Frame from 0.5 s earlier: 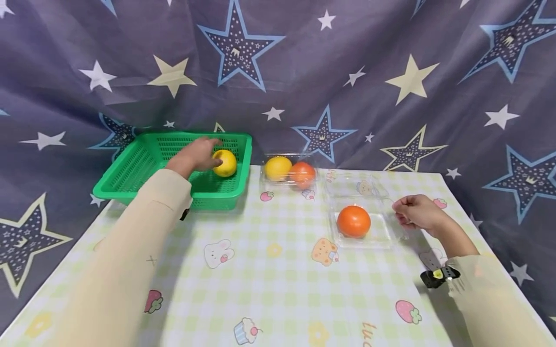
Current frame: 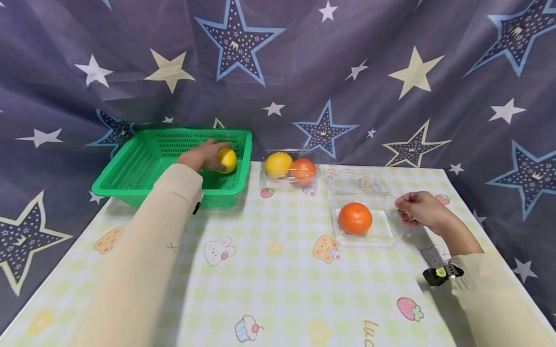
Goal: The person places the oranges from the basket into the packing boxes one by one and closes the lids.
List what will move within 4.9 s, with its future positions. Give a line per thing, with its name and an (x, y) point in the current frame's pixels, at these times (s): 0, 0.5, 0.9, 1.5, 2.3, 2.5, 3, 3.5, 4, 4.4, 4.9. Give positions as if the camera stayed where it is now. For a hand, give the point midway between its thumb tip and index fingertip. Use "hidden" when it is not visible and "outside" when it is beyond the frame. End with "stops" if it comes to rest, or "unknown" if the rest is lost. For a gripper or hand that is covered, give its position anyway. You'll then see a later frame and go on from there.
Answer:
yellow orange: (226, 160) (225, 163) (222, 168) (224, 135) (308, 148) (328, 167) (384, 200) (394, 215) (387, 216) (386, 216) (382, 215)
left hand: (223, 157) (222, 164) (220, 168) (227, 139) (307, 154) (326, 172) (381, 206) (391, 215) (388, 219) (386, 220) (342, 188)

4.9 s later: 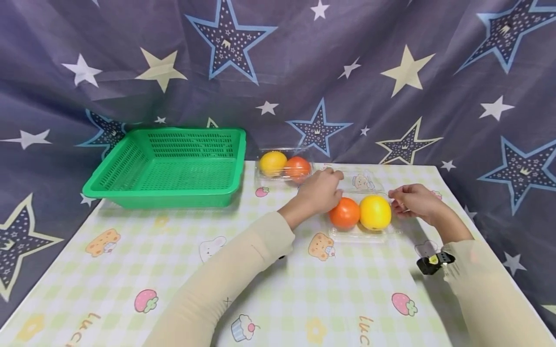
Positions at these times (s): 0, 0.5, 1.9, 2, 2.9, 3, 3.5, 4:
clear plastic clamshell box: (357, 202) (359, 203) (361, 202) (361, 204) (361, 215) stops
left hand: (336, 186) (318, 192) (325, 173) (326, 177) (333, 232) stops
right hand: (381, 196) (374, 189) (391, 167) (392, 169) (392, 234) (389, 235) (385, 236) (386, 231)

